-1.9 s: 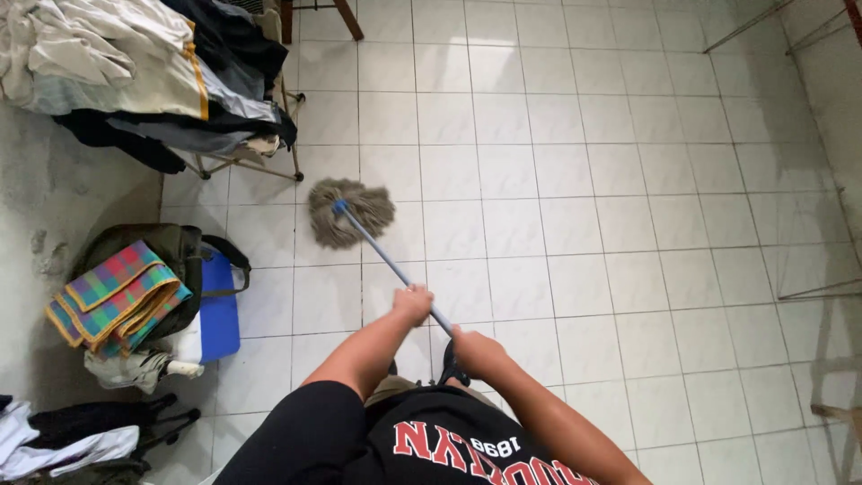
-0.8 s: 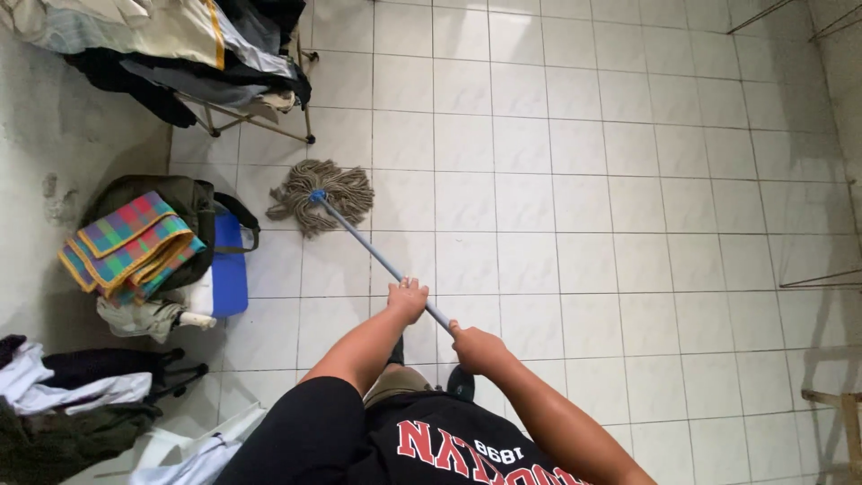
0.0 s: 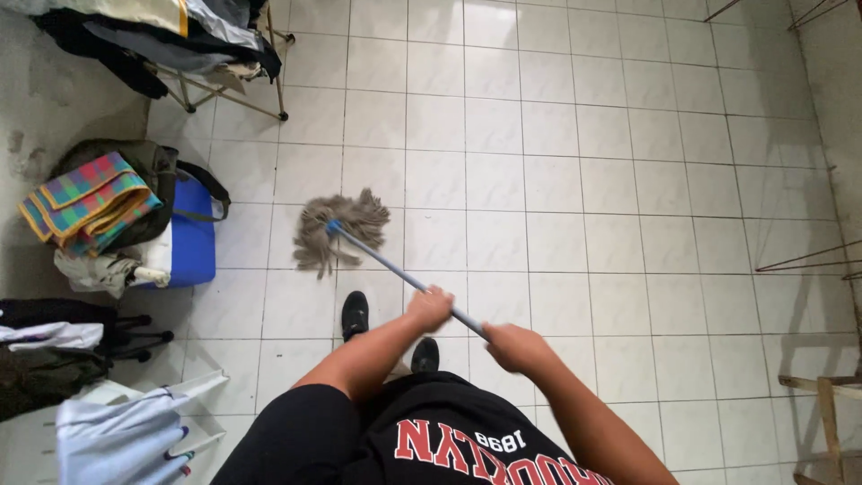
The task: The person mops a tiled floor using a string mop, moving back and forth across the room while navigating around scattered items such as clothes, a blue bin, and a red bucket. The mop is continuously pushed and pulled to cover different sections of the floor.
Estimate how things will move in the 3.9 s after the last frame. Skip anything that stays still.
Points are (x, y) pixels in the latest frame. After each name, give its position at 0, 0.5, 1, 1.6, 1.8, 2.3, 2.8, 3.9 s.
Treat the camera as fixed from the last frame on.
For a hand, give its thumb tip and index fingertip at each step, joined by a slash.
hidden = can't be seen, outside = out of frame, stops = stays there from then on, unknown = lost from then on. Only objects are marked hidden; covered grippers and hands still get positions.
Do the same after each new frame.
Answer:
string mop with grey handle: (334, 228) (349, 257) (285, 236) (272, 280) (247, 266) (235, 260) (328, 330) (289, 341)
left hand: (447, 313)/(445, 304) (473, 342)/(467, 335) (410, 303)/(405, 298) (416, 375)/(410, 370) (388, 371)/(385, 364) (368, 351)/(374, 338) (454, 408)/(457, 399) (420, 403)/(415, 390)
right hand: (489, 348)/(485, 337) (523, 375)/(515, 365) (444, 359)/(438, 338) (435, 420)/(438, 394) (399, 412)/(398, 389) (389, 410)/(385, 386) (500, 484)/(495, 464) outside/(456, 462)

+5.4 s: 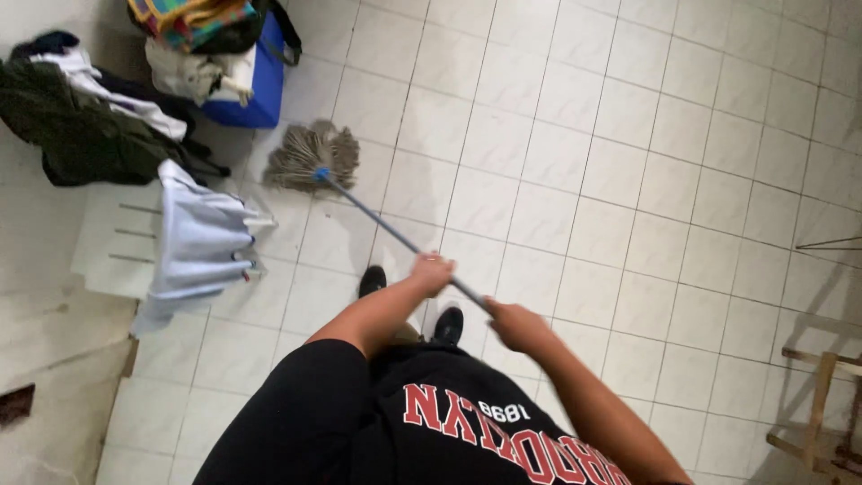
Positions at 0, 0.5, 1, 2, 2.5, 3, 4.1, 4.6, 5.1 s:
string mop with grey handle: (323, 175) (401, 231) (366, 215) (329, 198) (351, 253) (313, 235) (392, 324) (392, 398) (289, 342)
left hand: (445, 276)/(449, 271) (511, 320)/(507, 313) (466, 297)/(465, 287) (421, 288)/(422, 272) (450, 370)/(451, 359) (411, 334)/(409, 314) (479, 391)/(473, 370) (514, 465)/(508, 456) (405, 389)/(405, 376)
right hand: (493, 326)/(486, 305) (571, 370)/(561, 345) (525, 346)/(518, 327) (464, 344)/(451, 316) (482, 452)/(473, 417) (446, 404)/(433, 374) (525, 482)/(513, 452) outside outside/(430, 458)

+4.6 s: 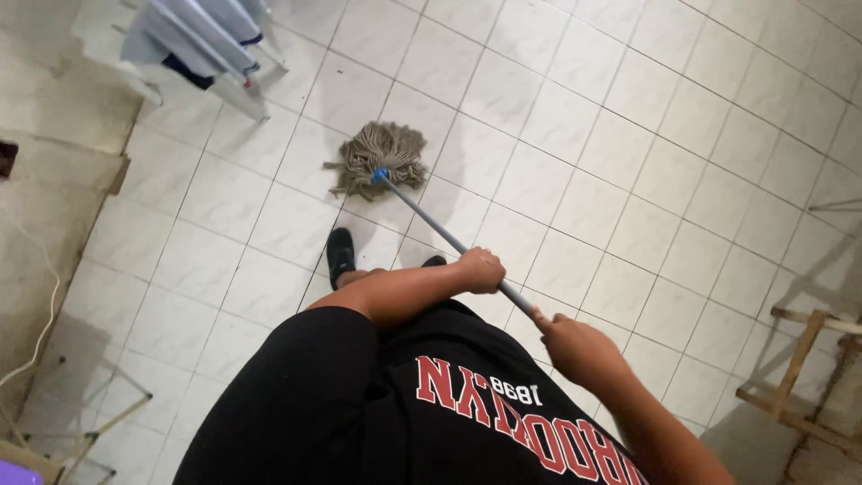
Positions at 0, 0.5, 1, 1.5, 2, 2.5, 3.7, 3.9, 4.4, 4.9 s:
string mop with grey handle: (381, 176) (285, 101) (288, 170) (251, 108) (332, 254) (317, 243) (158, 246) (195, 240) (60, 181) (153, 216)
left hand: (491, 287)/(487, 282) (394, 208)/(396, 203) (385, 303)/(390, 297) (351, 233)/(355, 229) (420, 382)/(423, 372) (404, 336)/(403, 325) (321, 327)/(328, 316) (340, 338)/(346, 326) (225, 260)/(228, 250) (311, 321)/(312, 318)
right hand: (547, 339)/(538, 316) (421, 263)/(410, 237) (392, 363)/(390, 323) (345, 295)/(344, 267) outside/(422, 444) (411, 422)/(411, 404) (332, 404)/(314, 370) (326, 432)/(314, 390) (213, 324)/(201, 296) (245, 406)/(258, 367)

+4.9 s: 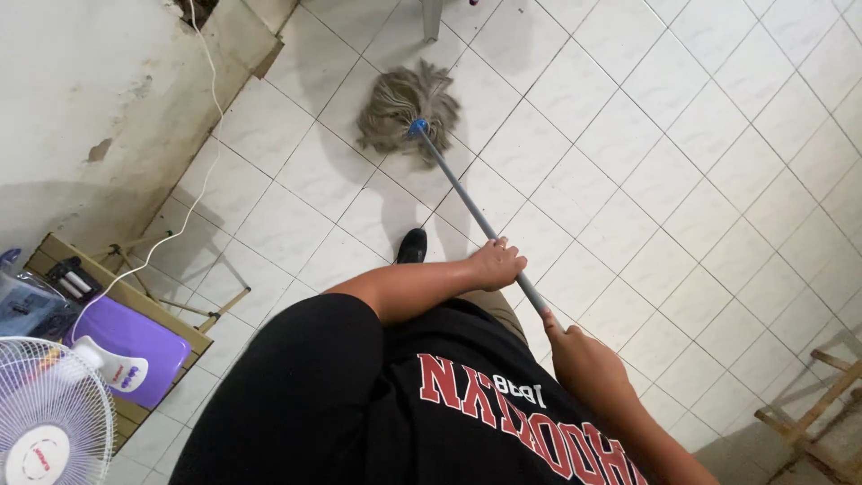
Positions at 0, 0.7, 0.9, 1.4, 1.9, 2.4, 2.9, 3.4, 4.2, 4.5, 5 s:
string mop with grey handle: (419, 127) (402, 49) (447, 96) (408, 24) outside (331, 29) (314, 22) (455, 124) (451, 154) (367, 138) (258, 116)
left hand: (513, 267)/(510, 263) (501, 177)/(498, 167) (546, 224)/(543, 223) (496, 172)/(494, 170) (433, 105)/(435, 102) (459, 178)/(455, 181) (451, 152)/(451, 153) (567, 236)/(562, 232) (571, 262)/(567, 257) (494, 227)/(493, 226) (414, 211)/(413, 207)
right hand: (550, 338)/(546, 304) (559, 245)/(541, 215) (622, 290)/(602, 256) (540, 231)/(529, 203) (458, 158)/(452, 122) (518, 217)/(501, 186) (505, 199)/(485, 173) (655, 295)/(629, 259) (663, 326)/(641, 293) (570, 280)/(546, 250) (460, 277)/(437, 247)

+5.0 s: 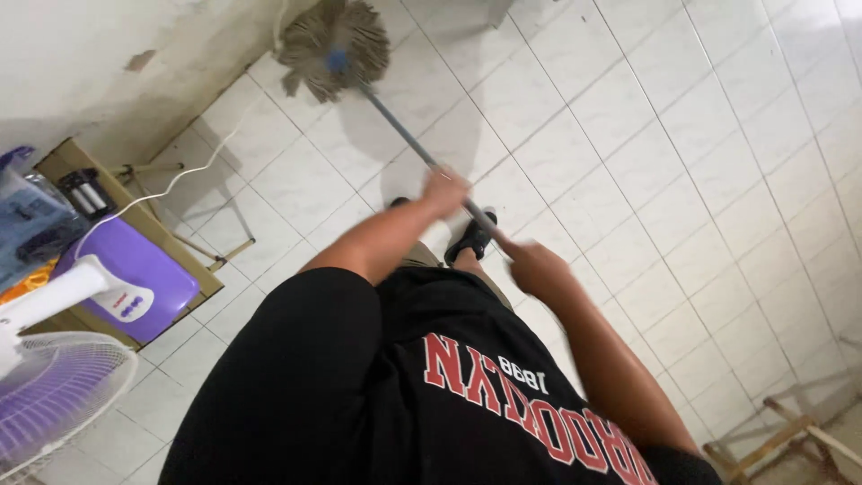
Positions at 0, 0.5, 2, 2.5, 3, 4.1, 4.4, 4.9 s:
string mop with grey handle: (339, 63) (337, 121) (428, 204) (458, 256) (345, 195) (341, 228) (455, 302) (398, 282)
left hand: (461, 196)/(459, 191) (464, 254)/(461, 248) (493, 303)/(492, 291) (532, 359)/(528, 349) (433, 287)/(435, 280) (455, 312)/(456, 305) (546, 410)/(547, 394) (489, 329)/(489, 320)
right hand: (517, 268)/(499, 235) (516, 320)/(501, 287) (542, 407)/(533, 373) (590, 465)/(578, 425) (479, 385)/(469, 354) (505, 411)/(499, 384) outside/(604, 484) (551, 423)/(544, 403)

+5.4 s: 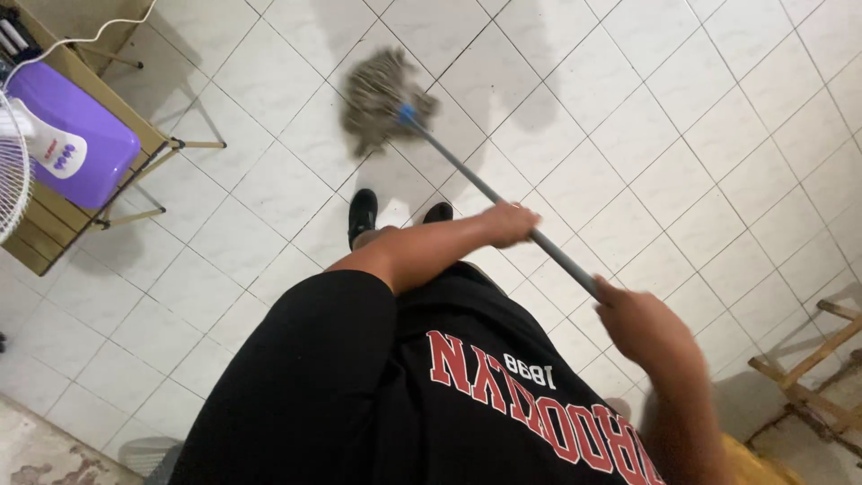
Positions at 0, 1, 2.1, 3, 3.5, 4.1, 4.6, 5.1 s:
string mop with grey handle: (405, 115) (282, 104) (415, 196) (469, 207) (533, 219) (513, 60) (552, 95) (539, 32)
left hand: (527, 237)/(526, 226) (416, 226)/(415, 220) (488, 304)/(507, 289) (511, 301)/(527, 293) (517, 331)/(532, 324) (505, 223)/(516, 217) (530, 260)/(532, 257) (521, 220)/(525, 215)
right hand: (599, 307)/(591, 279) (450, 299)/(452, 275) (546, 406)/(555, 417) (566, 429)/(572, 429) (567, 455)/(570, 459) (552, 313)/(558, 299) (583, 336)/(584, 331) (577, 282)/(576, 278)

